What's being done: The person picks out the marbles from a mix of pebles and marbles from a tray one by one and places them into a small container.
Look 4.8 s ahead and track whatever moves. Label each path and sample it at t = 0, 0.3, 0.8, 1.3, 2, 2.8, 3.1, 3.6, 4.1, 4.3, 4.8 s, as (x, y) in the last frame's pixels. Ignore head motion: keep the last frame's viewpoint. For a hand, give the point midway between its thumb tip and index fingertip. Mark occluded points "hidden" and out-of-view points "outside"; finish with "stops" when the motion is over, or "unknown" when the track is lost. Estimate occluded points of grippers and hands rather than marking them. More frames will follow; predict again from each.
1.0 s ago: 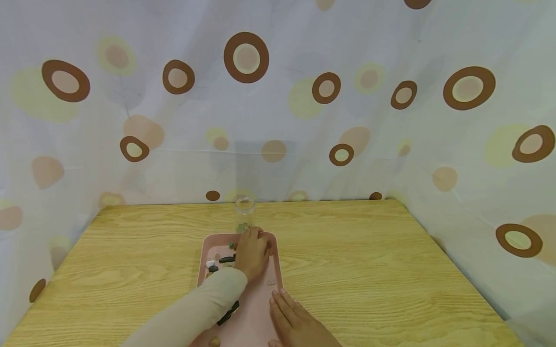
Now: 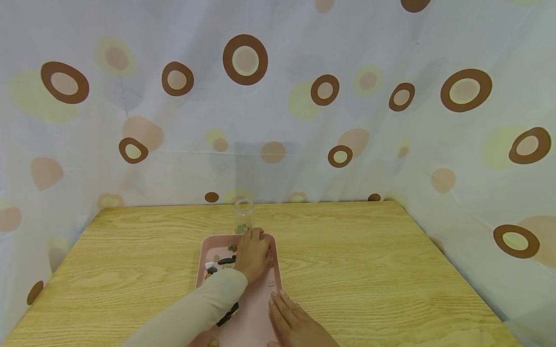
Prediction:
clear glass marble: hidden (270, 234) (247, 199) (245, 202) hidden hidden hidden hidden hidden hidden hidden
left hand: (276, 244) (278, 233) (258, 199) (254, 202) (252, 203) (239, 217) (232, 234) (236, 243) stops

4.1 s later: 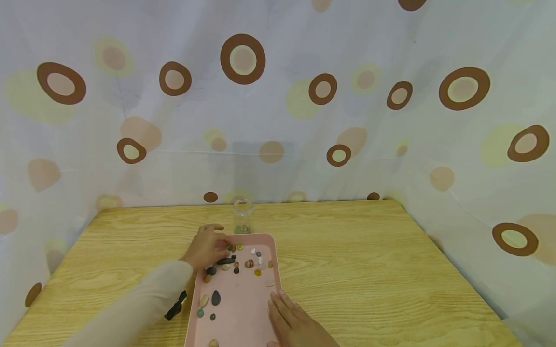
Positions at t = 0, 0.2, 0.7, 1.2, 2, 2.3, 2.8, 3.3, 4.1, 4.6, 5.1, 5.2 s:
green glass marble: (229, 248) (229, 248) (227, 247) (240, 211) (243, 206) (244, 204) (245, 203) (244, 204) hidden hidden hidden hidden
left hand: (239, 245) (239, 246) (237, 245) (249, 214) unknown

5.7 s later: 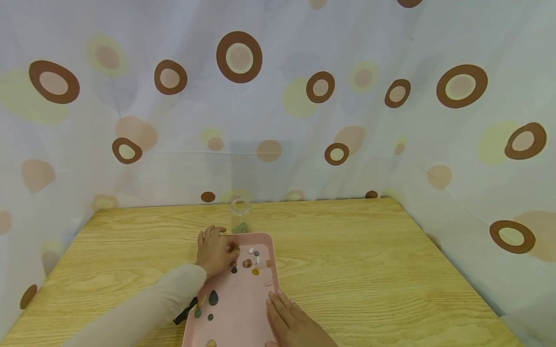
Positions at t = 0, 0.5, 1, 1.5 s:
yellow glass marble: (237, 248) (239, 234) (238, 200) (239, 200)
left hand: (246, 246) (248, 233) (246, 200) (246, 200)

